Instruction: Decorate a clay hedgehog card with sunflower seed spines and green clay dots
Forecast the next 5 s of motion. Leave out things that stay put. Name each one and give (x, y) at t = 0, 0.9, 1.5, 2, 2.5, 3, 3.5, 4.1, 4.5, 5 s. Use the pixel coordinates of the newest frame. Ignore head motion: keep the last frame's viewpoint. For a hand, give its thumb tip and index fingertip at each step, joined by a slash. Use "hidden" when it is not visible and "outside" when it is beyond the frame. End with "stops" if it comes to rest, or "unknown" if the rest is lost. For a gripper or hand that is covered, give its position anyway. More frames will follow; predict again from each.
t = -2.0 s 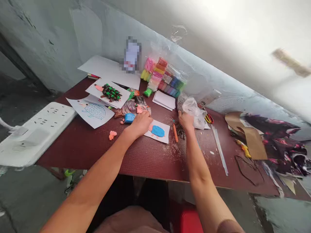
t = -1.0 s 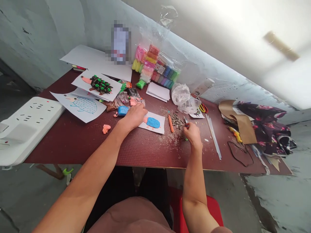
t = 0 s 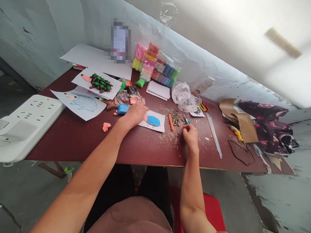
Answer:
teal thread snips: (187, 121) (191, 127) stops
right hand: (186, 131)/(182, 129) (173, 121)/(172, 121) (154, 115)/(151, 115) (152, 115)/(150, 115) (152, 115)/(150, 115) (152, 114)/(150, 115) (178, 116)/(176, 115) (176, 116)/(174, 116) (167, 116)/(169, 124) (172, 116)/(171, 113)

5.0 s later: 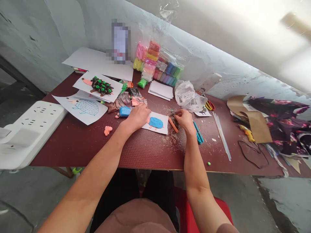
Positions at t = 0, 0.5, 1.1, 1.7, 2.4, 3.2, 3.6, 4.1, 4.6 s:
sunflower seed: hidden hidden hidden hidden (179, 113) (154, 116) stops
right hand: (175, 116)/(174, 114) (182, 116)/(179, 114) (180, 114)/(177, 115) (180, 117)/(178, 116) (177, 114)/(176, 113) (156, 116)/(154, 116) stops

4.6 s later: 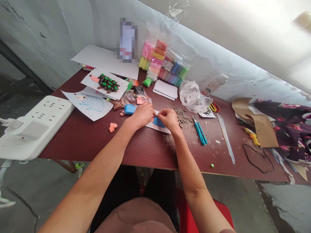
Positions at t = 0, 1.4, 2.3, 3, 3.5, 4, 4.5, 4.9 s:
right hand: (159, 116)/(157, 117) (179, 116)/(177, 116) (173, 113)/(175, 112) (169, 116)/(167, 116) (182, 117)/(180, 115) (179, 115)/(177, 116) (186, 113)/(183, 111) (182, 114)/(180, 114)

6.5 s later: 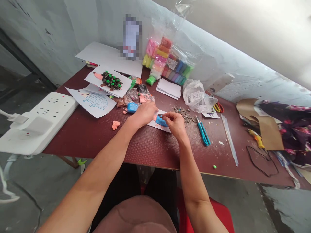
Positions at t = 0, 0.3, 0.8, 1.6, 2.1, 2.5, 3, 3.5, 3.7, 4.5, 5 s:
right hand: (163, 118)/(161, 118) (164, 116)/(162, 118) (162, 116)/(161, 120) (161, 116)/(163, 122) (160, 116)/(162, 122) (163, 114)/(164, 120) (182, 112)/(179, 110) (186, 114)/(190, 106) (184, 112)/(193, 105) (179, 110)/(178, 103) (179, 111)/(176, 107)

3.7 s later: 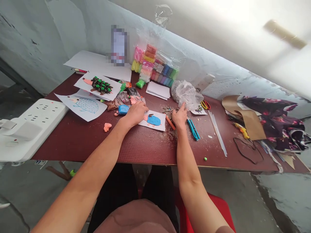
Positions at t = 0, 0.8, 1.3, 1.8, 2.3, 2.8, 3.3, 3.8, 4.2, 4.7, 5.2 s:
right hand: (174, 111)/(182, 103) (169, 109)/(168, 103) (169, 110)/(166, 107) (171, 111)/(166, 107) (172, 110)/(169, 108) (154, 112)/(154, 116) (152, 115)/(152, 119) stops

